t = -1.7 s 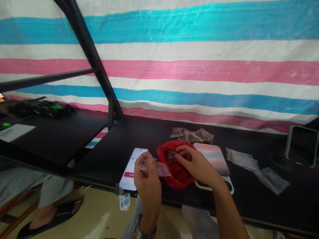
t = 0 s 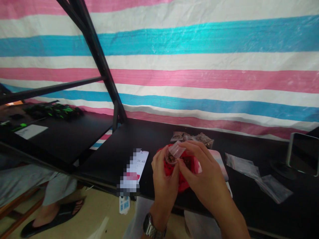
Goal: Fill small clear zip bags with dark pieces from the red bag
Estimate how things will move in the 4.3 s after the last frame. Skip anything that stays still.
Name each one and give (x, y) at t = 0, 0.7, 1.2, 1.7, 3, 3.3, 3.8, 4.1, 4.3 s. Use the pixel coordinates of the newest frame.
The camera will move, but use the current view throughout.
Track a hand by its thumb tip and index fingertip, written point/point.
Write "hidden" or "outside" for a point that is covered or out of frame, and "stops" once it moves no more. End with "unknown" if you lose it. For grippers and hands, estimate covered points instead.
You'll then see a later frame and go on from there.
small clear plastic scoop cup: (176, 150) (186, 149) (179, 172) (182, 155) (176, 157) (175, 162) (180, 165) stops
small clear zip bag: (170, 160) (161, 161) (167, 202) (165, 200) (162, 182) (161, 175) (156, 169) (159, 168) (158, 167)
left hand: (175, 160)/(166, 147) (167, 158)/(160, 149) (177, 208)/(176, 206) (174, 200)/(174, 195) (165, 167)/(164, 169) (162, 159)/(161, 162) (156, 155)/(158, 158) (155, 156)/(158, 156) (156, 155)/(158, 156)
right hand: (181, 158)/(176, 146) (185, 152)/(188, 146) (182, 174)/(174, 166) (182, 159)/(177, 153) (179, 160)/(173, 153) (179, 167)/(171, 161) (178, 168)/(173, 164) stops

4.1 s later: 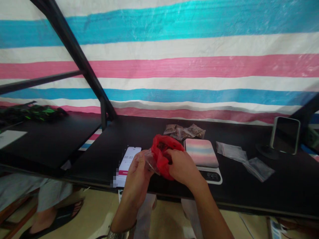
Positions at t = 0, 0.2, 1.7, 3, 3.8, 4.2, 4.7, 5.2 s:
small clear plastic scoop cup: (171, 158) (171, 158) (165, 150) (177, 164) (173, 162) (171, 152) (173, 155) (174, 146)
small clear zip bag: (151, 163) (150, 162) (160, 165) (161, 181) (155, 176) (152, 176) (152, 168) (166, 166)
left hand: (145, 151)/(149, 151) (146, 150)/(150, 151) (166, 161)/(161, 149) (166, 167)/(167, 165) (152, 158)/(156, 156) (153, 159)/(155, 158) (148, 154)/(151, 152) (171, 164)/(163, 151)
right hand: (168, 161)/(164, 159) (169, 160)/(164, 158) (171, 154)/(163, 141) (178, 169)/(171, 166) (174, 161)/(171, 158) (172, 154)/(170, 149) (172, 157)/(168, 154) (178, 147)/(174, 141)

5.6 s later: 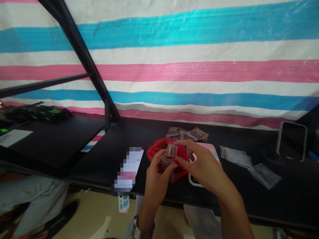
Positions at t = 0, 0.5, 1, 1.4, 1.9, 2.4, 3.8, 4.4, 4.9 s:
small clear plastic scoop cup: (171, 151) (176, 157) (178, 160) (175, 164) (170, 157) (165, 158) hidden (172, 160) (172, 160)
small clear zip bag: (167, 168) (160, 165) (171, 192) (163, 183) (165, 174) (165, 173) (184, 146) (205, 156) (205, 156)
left hand: (175, 162)/(168, 151) (167, 166)/(156, 155) (178, 193)/(179, 183) (168, 177)/(166, 169) (172, 175)/(163, 161) (172, 174)/(163, 160) (181, 139)/(181, 140) (198, 174)/(207, 173) (228, 209)/(237, 218)
right hand: (178, 157)/(170, 146) (180, 161)/(174, 154) (179, 164)/(174, 156) (174, 166)/(171, 165) (174, 159)/(170, 153) (173, 162)/(165, 152) (195, 144)/(191, 147) (215, 142)/(212, 144) (221, 139)/(214, 143)

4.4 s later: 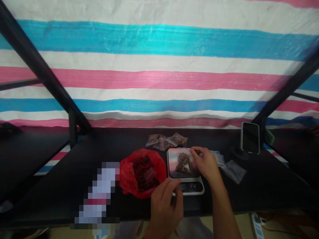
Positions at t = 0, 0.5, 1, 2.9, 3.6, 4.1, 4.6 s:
small clear zip bag: (184, 163) (184, 163) (184, 163) (152, 175) (152, 174) (153, 173) (175, 161)
left hand: (175, 186)/(183, 184) (204, 217)/(212, 225) (203, 219)/(210, 227) (146, 180)/(158, 176) (148, 175)/(152, 174) (146, 177)/(146, 172) (153, 179)/(156, 170)
right hand: (191, 148)/(190, 149) (196, 145)/(192, 148) (191, 148)/(187, 150) (149, 165)/(144, 161) (149, 164)/(143, 163) (152, 163)/(148, 157) (179, 151)/(180, 151)

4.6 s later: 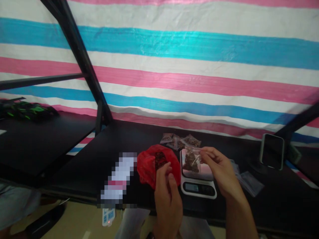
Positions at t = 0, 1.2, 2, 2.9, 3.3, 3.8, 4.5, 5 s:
small clear zip bag: (192, 160) (194, 164) (187, 167) (177, 169) (178, 170) (187, 140) (190, 142) (190, 142)
left hand: (170, 173)/(172, 165) (175, 178)/(184, 178) (178, 171)/(177, 159) (171, 163)/(175, 162) (173, 163)/(177, 163) (165, 176)/(167, 168) (170, 183)/(177, 180) (189, 177)/(188, 166)
right hand: (198, 151)/(197, 152) (209, 153)/(204, 153) (194, 161)/(195, 163) (180, 161)/(178, 156) (178, 162)/(176, 155) (189, 133)/(190, 135) (216, 159)/(217, 157) (214, 155)/(213, 152)

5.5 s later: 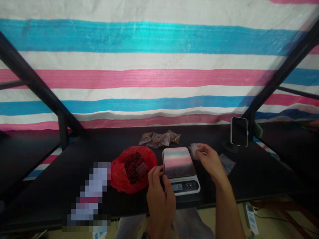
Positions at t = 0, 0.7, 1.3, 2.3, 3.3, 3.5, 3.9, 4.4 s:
small clear plastic scoop cup: (142, 169) (142, 169) (142, 169) hidden (130, 172) (128, 174) (140, 169) (151, 157)
small clear zip bag: (197, 151) (172, 176) (153, 179) (120, 191) (133, 183) (134, 184) (142, 196) (142, 192)
left hand: (162, 176)/(163, 168) (179, 180)/(171, 166) (155, 184)/(146, 169) (108, 187)/(117, 178) (138, 180)/(129, 171) (137, 181)/(128, 172) (142, 194)/(136, 185) (143, 187)/(139, 180)
right hand: (195, 150)/(194, 146) (176, 170)/(176, 171) (149, 160)/(151, 162) (138, 177)/(134, 174) (140, 176)/(130, 164) (139, 177)/(129, 165) (145, 171)/(137, 168) (155, 160)/(149, 154)

